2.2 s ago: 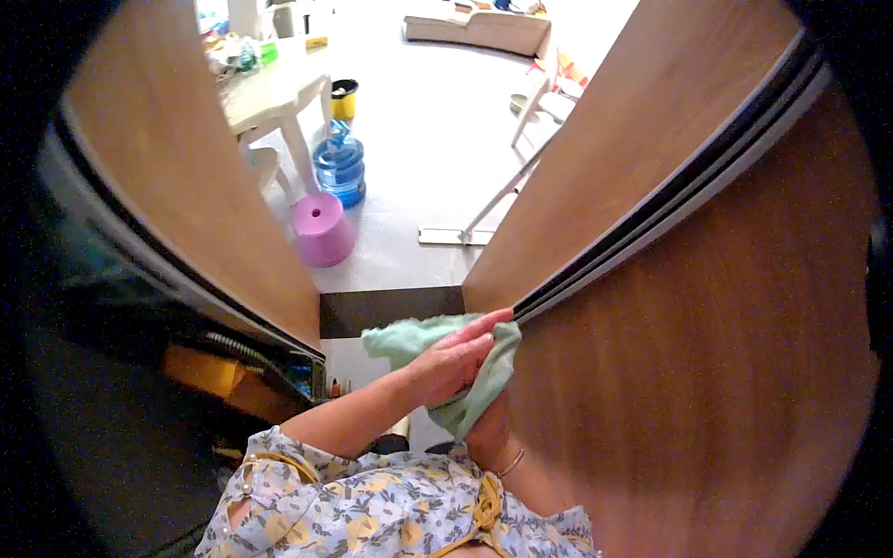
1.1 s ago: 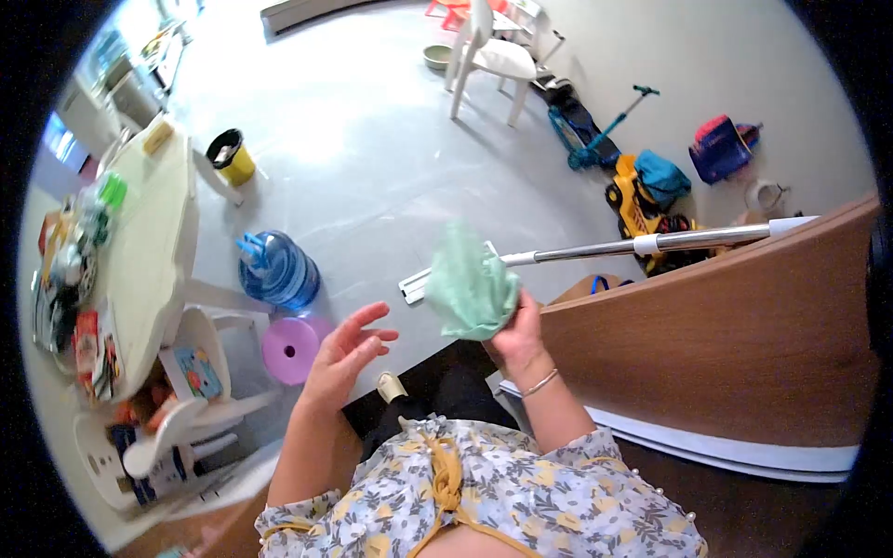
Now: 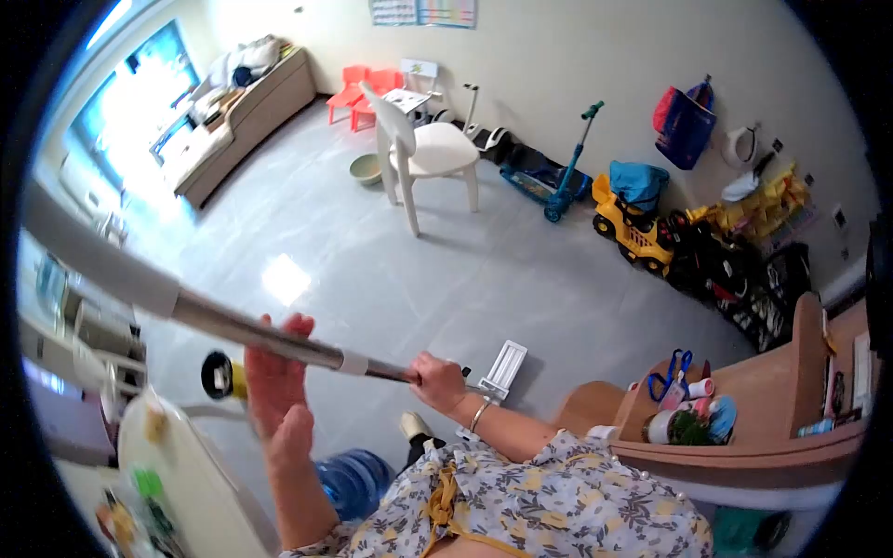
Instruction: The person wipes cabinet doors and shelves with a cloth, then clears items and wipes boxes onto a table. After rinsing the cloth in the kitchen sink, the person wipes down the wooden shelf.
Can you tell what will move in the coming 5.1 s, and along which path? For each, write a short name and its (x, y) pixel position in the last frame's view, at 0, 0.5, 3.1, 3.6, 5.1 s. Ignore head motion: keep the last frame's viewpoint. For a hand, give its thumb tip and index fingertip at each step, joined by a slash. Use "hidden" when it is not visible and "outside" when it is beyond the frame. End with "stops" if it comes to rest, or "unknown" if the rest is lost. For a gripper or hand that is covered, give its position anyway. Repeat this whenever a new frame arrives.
green cloth: hidden (467, 274) (553, 205) (561, 197) (454, 533)
flat mop with metal handle: (356, 364) (364, 138) hidden hidden hidden
left hand: (298, 402)/(265, 320) (332, 80)/(332, 87) (586, 96)/(593, 94) (558, 186)/(575, 199) (465, 547)/(473, 545)
right hand: (413, 379)/(416, 376) (461, 260)/(471, 253) (554, 200)/(546, 206) (559, 197)/(565, 207) outside

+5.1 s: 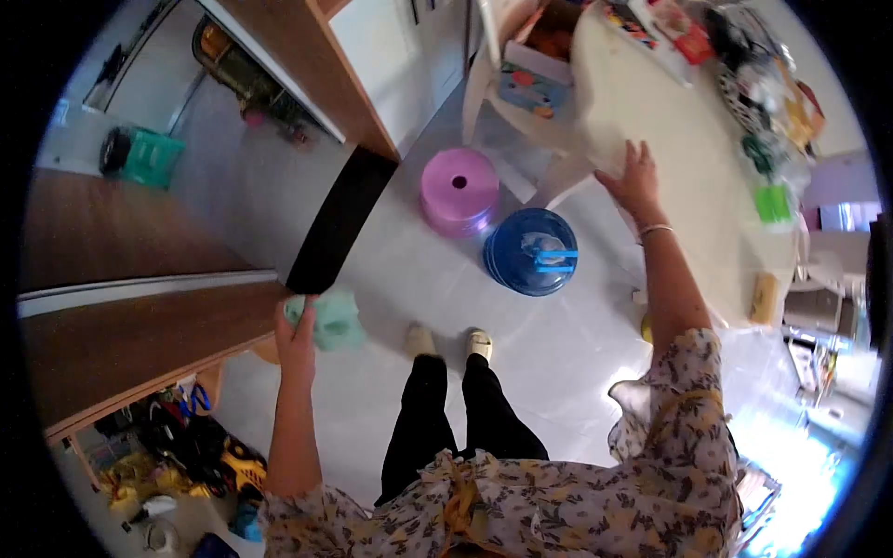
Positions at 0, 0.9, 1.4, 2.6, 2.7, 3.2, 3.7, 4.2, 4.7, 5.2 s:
green cloth: (328, 321) (458, 213) (435, 293) (183, 465) (181, 471) (347, 347) (176, 241) hidden hidden hidden
pink plastic stool: (459, 190) (450, 206) (425, 279) outside outside outside outside hidden hidden hidden
left hand: (308, 306)/(304, 299) (455, 219)/(451, 204) (428, 290)/(427, 282) unknown
right hand: (600, 174)/(632, 141) (601, 163)/(615, 131) (607, 165)/(621, 135) (156, 434)/(148, 419) (146, 453)/(140, 415) (398, 328)/(322, 296) (172, 120)/(153, 109) unknown

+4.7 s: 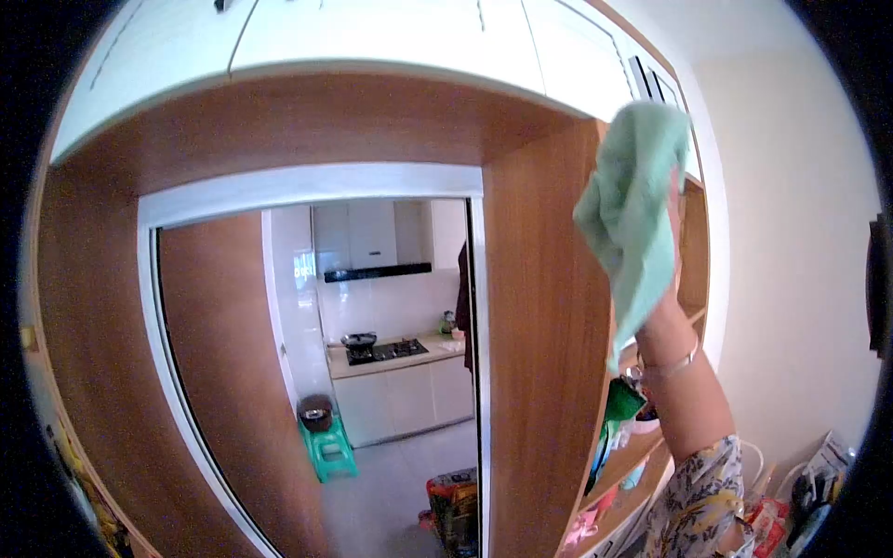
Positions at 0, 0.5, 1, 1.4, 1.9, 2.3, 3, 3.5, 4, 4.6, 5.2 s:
green cloth: (635, 209) (576, 80) (463, 10) outside outside outside (231, 25) outside (121, 32) hidden (120, 53)
left hand: outside/(147, 548) (100, 366)/(66, 291) (187, 115)/(221, 28) (189, 108)/(219, 25) (143, 121)/(153, 46) (143, 117)/(145, 49) (143, 114)/(143, 47) (142, 119)/(133, 57) (145, 115)/(134, 57) (130, 99)/(133, 56) (140, 117)/(131, 61)
right hand: (627, 182)/(627, 145) (528, 40)/(553, 40) outside outside outside outside (207, 23)/(210, 8) (184, 5)/outside unknown

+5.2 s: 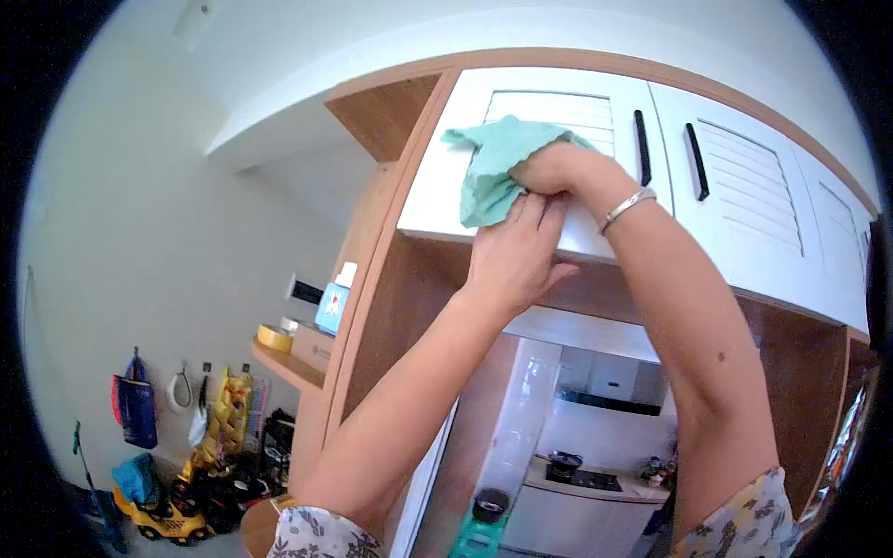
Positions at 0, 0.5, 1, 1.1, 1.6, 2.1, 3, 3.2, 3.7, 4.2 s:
green cloth: (502, 160) (585, 218) (802, 239) (778, 199) (745, 137) (859, 292) (513, 265) (379, 200) (392, 454) (455, 350)
left hand: (570, 267)/(561, 201) (558, 261)/(554, 196) (560, 265)/(567, 188) (558, 266)/(568, 187) (558, 261)/(565, 190) (543, 261)/(566, 187) (571, 172)/(539, 182) (596, 237)/(542, 216) (602, 247)/(550, 199) (589, 247)/(544, 207)
right hand: (509, 166)/(510, 162) (584, 227)/(575, 207) (779, 221)/(780, 207) (755, 185)/(750, 173) (726, 136)/(726, 125) (846, 274)/(846, 262) (485, 232)/(463, 209) (417, 215)/(401, 192) (346, 397)/(340, 368) (436, 332)/(447, 322)

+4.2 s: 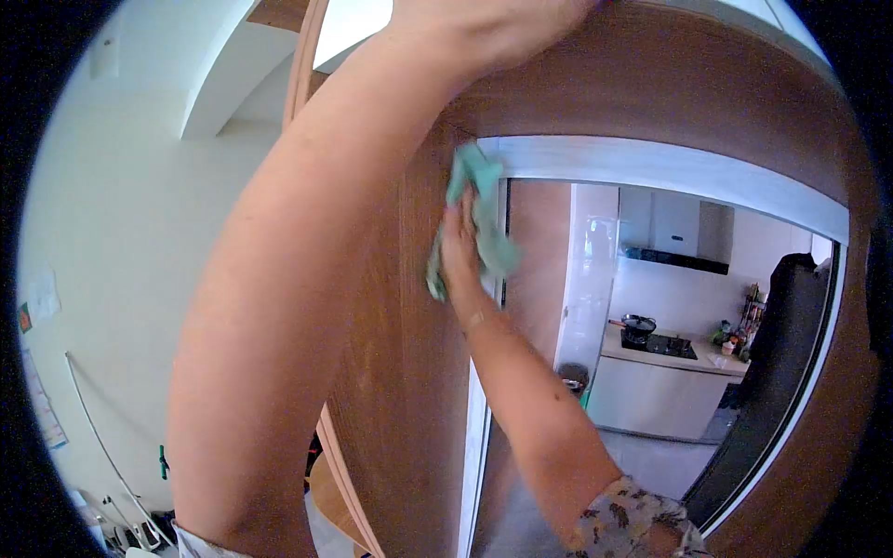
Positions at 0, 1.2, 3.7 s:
green cloth: (477, 216) (708, 194) outside
left hand: outside outside (325, 411)/(285, 389)
right hand: (443, 198)/(459, 182) (703, 196)/(699, 181) outside

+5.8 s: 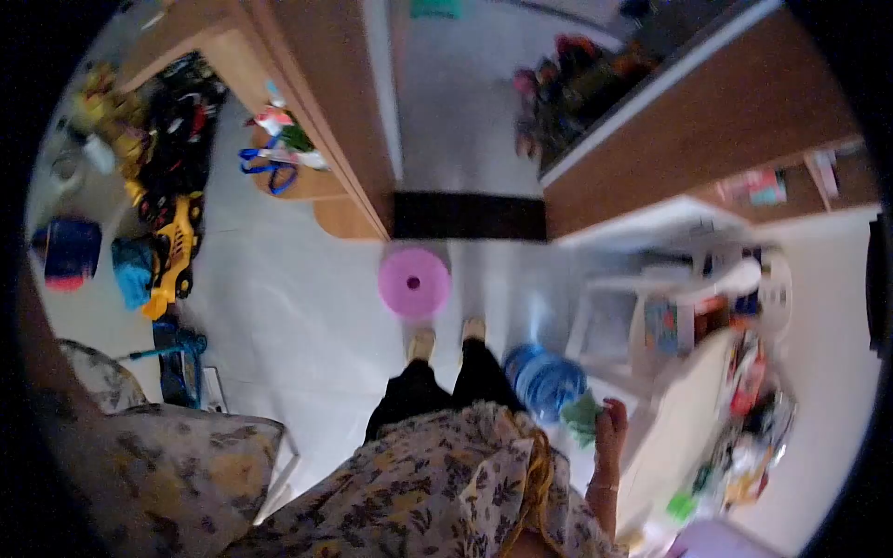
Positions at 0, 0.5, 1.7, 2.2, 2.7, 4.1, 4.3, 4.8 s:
green cloth: hidden (435, 160) (308, 50) (270, 61) (228, 79) (280, 87) (262, 92) (204, 93)

